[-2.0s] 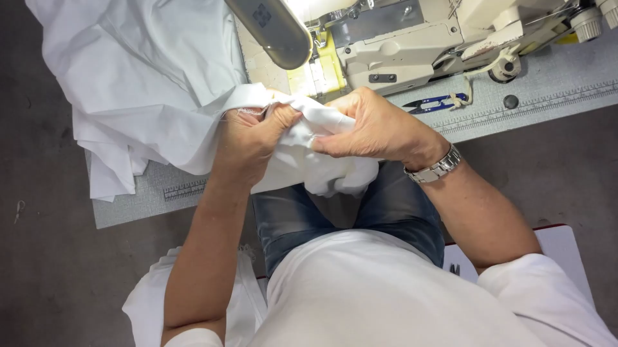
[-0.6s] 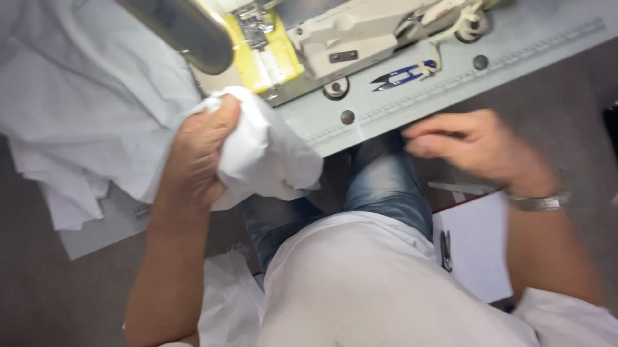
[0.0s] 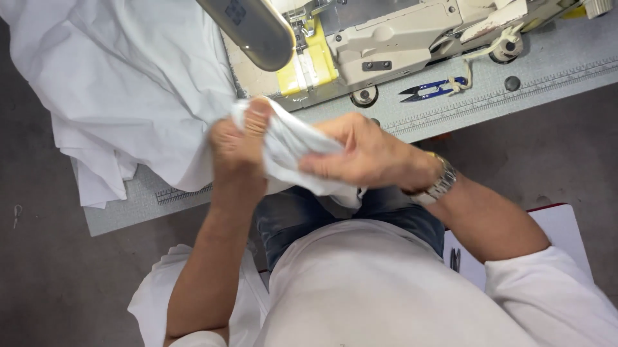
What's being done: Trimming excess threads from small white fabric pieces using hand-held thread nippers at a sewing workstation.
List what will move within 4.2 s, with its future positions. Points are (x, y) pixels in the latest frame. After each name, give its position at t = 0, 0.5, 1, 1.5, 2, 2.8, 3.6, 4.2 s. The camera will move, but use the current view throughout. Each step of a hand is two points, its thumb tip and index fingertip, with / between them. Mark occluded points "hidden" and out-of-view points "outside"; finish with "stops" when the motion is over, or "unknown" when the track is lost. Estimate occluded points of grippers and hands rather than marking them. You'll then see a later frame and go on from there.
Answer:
small white fabric piece: (297, 154) (308, 145) (293, 144) (290, 141) (295, 145) (302, 159) (299, 172) (300, 163)
left hand: (258, 84)/(273, 114) (306, 136)/(298, 122) (270, 128)/(272, 108) (291, 142)/(289, 120) (287, 138)/(289, 125) (311, 148)/(305, 169) (279, 146)/(285, 170) (251, 146)/(264, 146)
right hand: (300, 169)/(304, 171) (316, 118)/(321, 129) (323, 92)/(319, 83) (318, 128)/(312, 123) (345, 121)/(339, 124) (318, 139)/(323, 148) (304, 186)/(302, 174) (312, 150)/(304, 145)

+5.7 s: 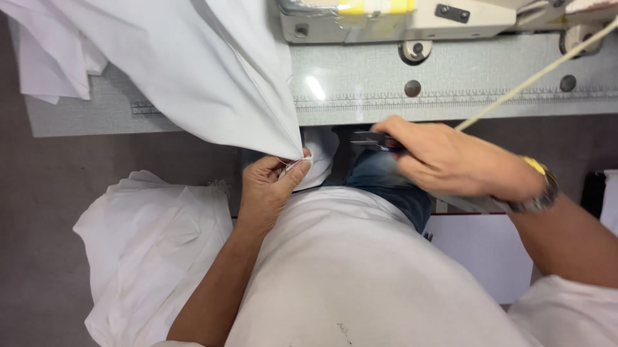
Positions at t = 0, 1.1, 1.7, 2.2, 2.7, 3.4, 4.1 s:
small white fabric piece: (314, 159) (335, 163) (320, 162) (286, 169) (256, 174) (337, 118) (383, 93)
large white fabric piece: (208, 67) (230, 66) (202, 31) outside outside hidden hidden
blue thread nippers: (381, 142) (366, 144) (494, 60) (519, 67) stops
left hand: (308, 165)/(308, 156) (358, 159)/(349, 129) (333, 174)/(325, 174) (320, 210)/(318, 193) (309, 211)/(306, 216) (322, 59)/(322, 57) (364, 44)/(352, 43)
right hand: (398, 156)/(377, 143) (362, 151)/(385, 162) (490, 57)/(496, 41) (306, 126)/(343, 76) outside (349, 50)/(347, 55) (397, 36)/(405, 57)

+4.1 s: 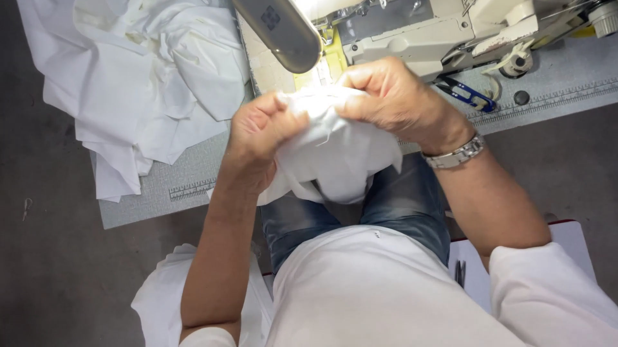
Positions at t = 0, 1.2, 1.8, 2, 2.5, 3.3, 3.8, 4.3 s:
small white fabric piece: (333, 145) (320, 152) (324, 168) (315, 159) (311, 162) (293, 175) (307, 163) (291, 181)
left hand: (307, 117)/(301, 118) (296, 130)/(304, 123) (304, 129)/(308, 142) (282, 115)/(288, 129) (283, 145)/(289, 133) (291, 154)/(297, 156) (295, 140)/(301, 149) (287, 173)/(284, 157)
right hand: (331, 105)/(343, 117) (355, 122)/(357, 132) (326, 169)/(324, 163) (328, 150)/(333, 152) (298, 225)/(293, 221) (311, 158)/(310, 162) (329, 138)/(325, 141) (312, 160)/(306, 153)

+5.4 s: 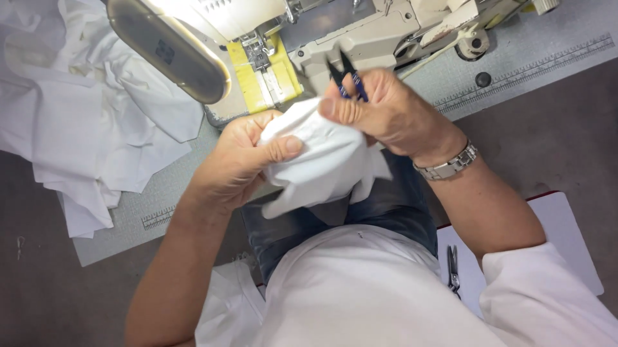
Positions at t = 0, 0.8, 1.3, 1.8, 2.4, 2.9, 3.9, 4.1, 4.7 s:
small white fabric piece: (323, 159) (289, 147) (308, 150) (297, 140) (291, 143) stops
blue thread nippers: (350, 79) (344, 143) (424, 130) (336, 130) (336, 132) (334, 133) (331, 143) stops
left hand: (301, 144)/(299, 137) (277, 136)/(290, 124) (270, 125)/(286, 107) (272, 116)/(285, 96) (270, 126)/(281, 107) (273, 129)/(282, 113) (282, 136)/(288, 127) (283, 135)/(289, 132) (286, 139)/(295, 133)
right hand: (322, 98)/(334, 119) (309, 125)/(310, 137) (442, 121)/(408, 120) (318, 134)/(315, 124) (320, 137)/(317, 126) (319, 136)/(316, 131) (318, 142)/(316, 133) (318, 143)/(316, 132) (320, 144)/(320, 138)

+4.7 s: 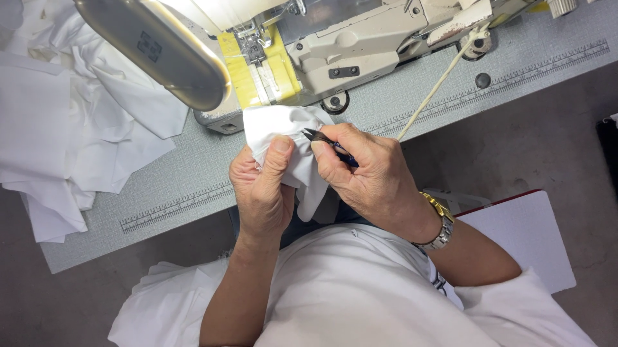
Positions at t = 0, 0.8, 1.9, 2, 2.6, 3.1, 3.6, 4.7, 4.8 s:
small white fabric piece: (290, 149) (291, 148) (295, 151) (304, 154) (270, 165) (280, 160) (279, 169) (288, 174) (291, 174)
blue thread nippers: (332, 147) (333, 153) (346, 142) (367, 125) (305, 148) (354, 191) (310, 207) (375, 155) (383, 149)
left hand: (284, 142)/(293, 136) (286, 142)/(294, 135) (286, 144)/(292, 130) (282, 144)/(290, 132) (241, 190)/(284, 182) (263, 139)/(276, 135) (288, 170)/(275, 198) (268, 163)/(280, 154) (270, 164)/(283, 156)
right hand: (321, 149)/(321, 143) (320, 154)/(322, 144) (336, 142)/(331, 152) (362, 133)/(351, 136) (290, 136)/(269, 139) (314, 174)/(304, 158) (309, 157)/(299, 155) (336, 162)/(325, 162) (344, 149)/(335, 156)

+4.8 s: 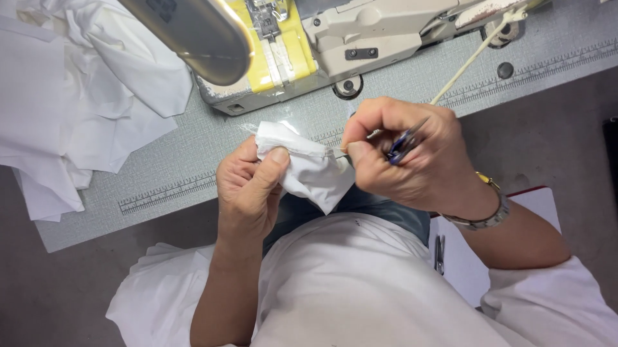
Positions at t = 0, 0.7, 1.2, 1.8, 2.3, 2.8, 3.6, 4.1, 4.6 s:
small white fabric piece: (304, 164) (297, 176) (289, 181) (282, 175) (307, 163) (296, 168) (290, 163) (304, 166) (302, 167)
blue thread nippers: (406, 143) (358, 163) (415, 149) (369, 163) (375, 136) (362, 150) (322, 197) (365, 203) (402, 142)
left hand: (283, 153)/(296, 144) (285, 151)/(286, 161) (276, 152)/(283, 165) (258, 139)/(270, 130) (283, 135)/(307, 134) (294, 141)/(298, 152) (311, 164)/(286, 198) (303, 158)/(312, 168) (295, 158)/(307, 171)
right hand: (362, 140)/(353, 147) (334, 168)/(328, 151) (366, 161)/(420, 169) (329, 177)/(317, 138) (324, 135)/(343, 159) (319, 151)/(320, 148) (332, 147)/(322, 158) (324, 192)/(330, 156) (360, 139)/(363, 159)

